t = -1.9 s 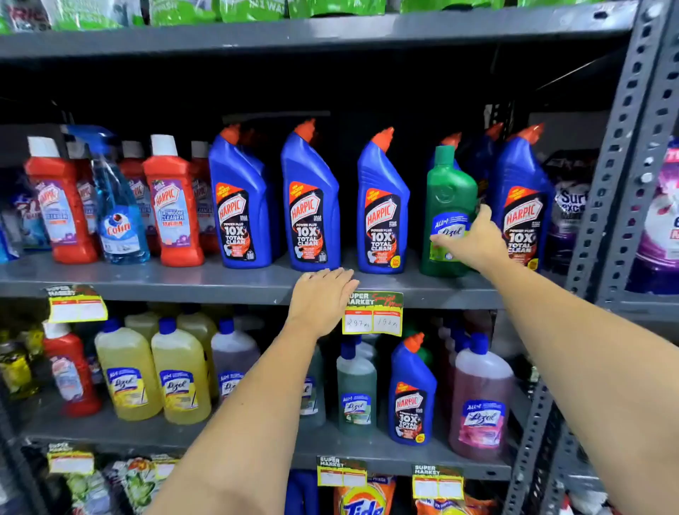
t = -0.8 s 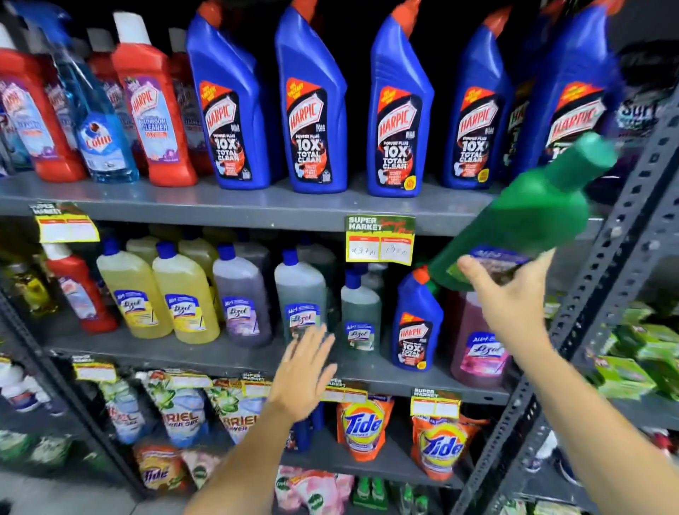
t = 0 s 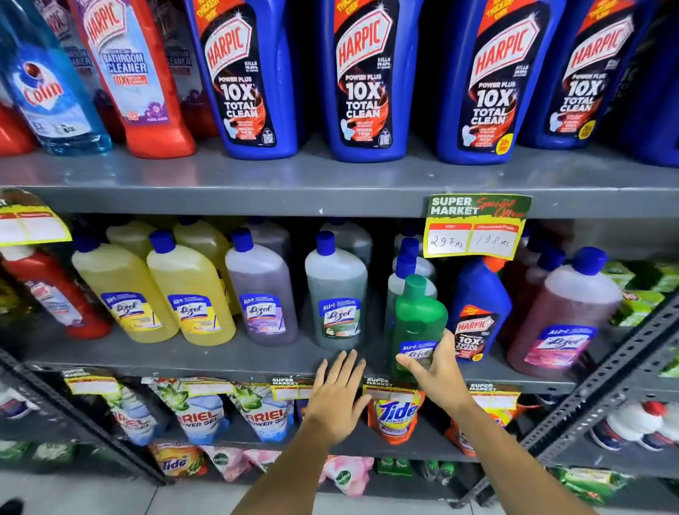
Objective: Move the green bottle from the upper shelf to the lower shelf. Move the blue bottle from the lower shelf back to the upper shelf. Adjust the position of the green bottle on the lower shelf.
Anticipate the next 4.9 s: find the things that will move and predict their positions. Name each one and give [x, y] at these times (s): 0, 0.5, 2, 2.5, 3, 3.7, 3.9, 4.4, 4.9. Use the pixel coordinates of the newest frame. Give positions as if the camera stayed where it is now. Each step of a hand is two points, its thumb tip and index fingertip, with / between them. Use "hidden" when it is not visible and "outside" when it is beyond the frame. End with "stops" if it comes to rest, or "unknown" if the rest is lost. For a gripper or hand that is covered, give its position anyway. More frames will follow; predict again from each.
blue Harpic bottle: [477, 310] [477, 310] outside [650, 30] [632, 32] [627, 32] [626, 32] [613, 62] [613, 62]
left hand: [367, 395]/[358, 376] [372, 390]/[360, 356] [433, 191]/[415, 174] [433, 190]/[416, 175] [432, 189]/[414, 172] [433, 189]/[415, 173] [432, 188]/[413, 172] [371, 304]/[368, 272] [358, 398]/[353, 374]
right hand: [396, 358]/[422, 326] [418, 367]/[455, 335] outside [609, 67]/[636, 60] [538, 123]/outside [540, 117]/[664, 48] [539, 117]/[668, 52] [461, 317]/[477, 294] [382, 355]/[434, 330]

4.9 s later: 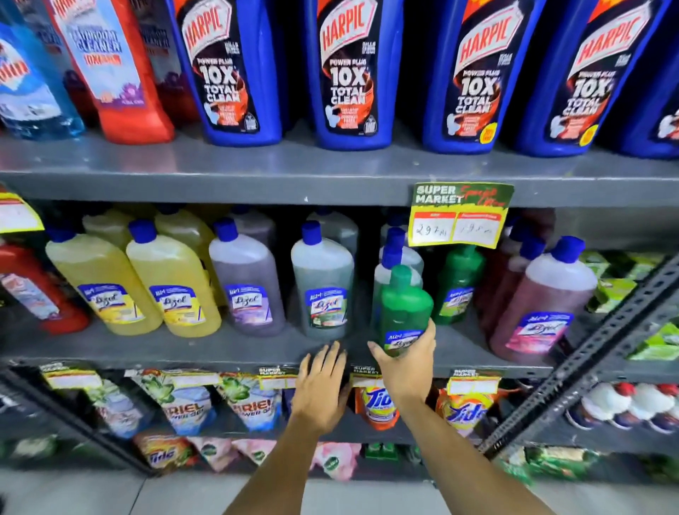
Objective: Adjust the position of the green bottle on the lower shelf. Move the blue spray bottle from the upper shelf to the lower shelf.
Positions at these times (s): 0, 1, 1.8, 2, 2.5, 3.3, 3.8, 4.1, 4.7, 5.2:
green Lizol bottle: [404, 314] [475, 308] [472, 307] [477, 312] [477, 312] hidden hidden hidden hidden hidden
blue Colin spray bottle: [15, 62] [15, 62] [15, 62] [15, 62] [15, 62] [15, 62] outside outside outside [97, 302]
left hand: [346, 386]/[341, 363] [344, 389]/[340, 356] [344, 394]/[335, 362] [327, 387]/[318, 354] [119, 263]/[108, 216] outside outside outside outside [37, 371]/[60, 345]
right hand: [368, 343]/[420, 319] [439, 332]/[490, 317] [431, 336]/[494, 316] [417, 345]/[466, 315] [247, 222]/[250, 174] outside outside/[13, 3] outside outside [79, 334]/[116, 301]

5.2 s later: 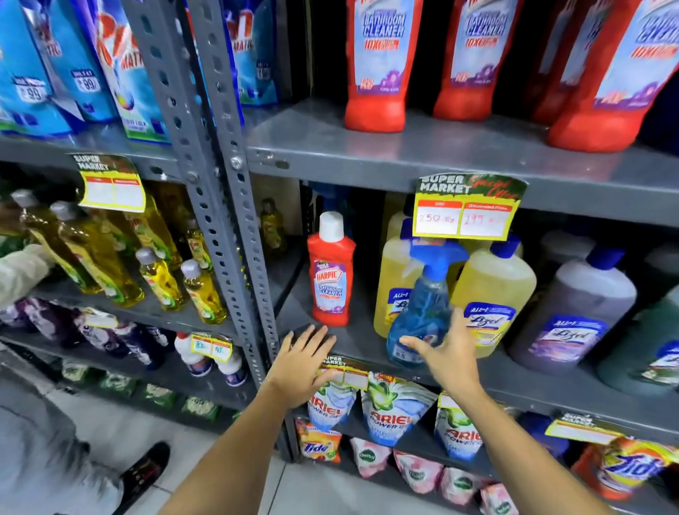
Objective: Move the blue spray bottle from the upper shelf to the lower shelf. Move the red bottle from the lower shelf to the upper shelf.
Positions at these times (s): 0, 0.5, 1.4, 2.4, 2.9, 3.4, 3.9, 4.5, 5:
red Harpic bottle: [331, 273] [331, 273] [332, 273] outside [516, 8] [501, 9] [495, 10] [495, 9] [484, 44]
left hand: [338, 366]/[331, 338] [335, 370]/[330, 339] [333, 371]/[329, 334] [391, 182]/[380, 144] [391, 176]/[378, 148] [391, 173]/[376, 147] [391, 173]/[377, 146] [391, 173]/[376, 149] [344, 277]/[344, 246]
right hand: [401, 340]/[432, 311] [397, 330]/[437, 298] [319, 286]/[337, 272] outside [464, 130]/[500, 66] [460, 119]/[496, 67] [461, 122]/[487, 74] [458, 116]/[491, 72] [567, 202]/[591, 184]

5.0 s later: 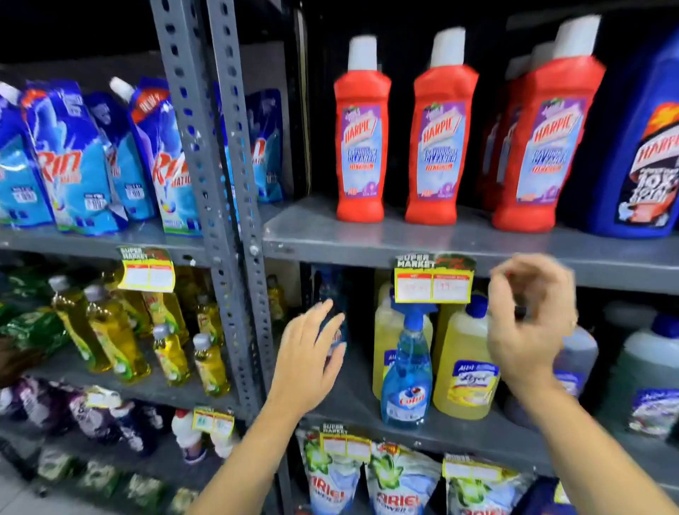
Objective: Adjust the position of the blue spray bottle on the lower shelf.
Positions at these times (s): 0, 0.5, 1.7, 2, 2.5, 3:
blue Colin spray bottle: [407, 370] [409, 364] [326, 337] stops
left hand: [342, 340]/[341, 313] [329, 434]/[322, 417] [331, 448]/[321, 412] stops
right hand: [496, 273]/[509, 260] [404, 395]/[422, 367] [321, 368]/[341, 347] [320, 363]/[336, 335] [316, 364]/[336, 343] [319, 363]/[338, 342]

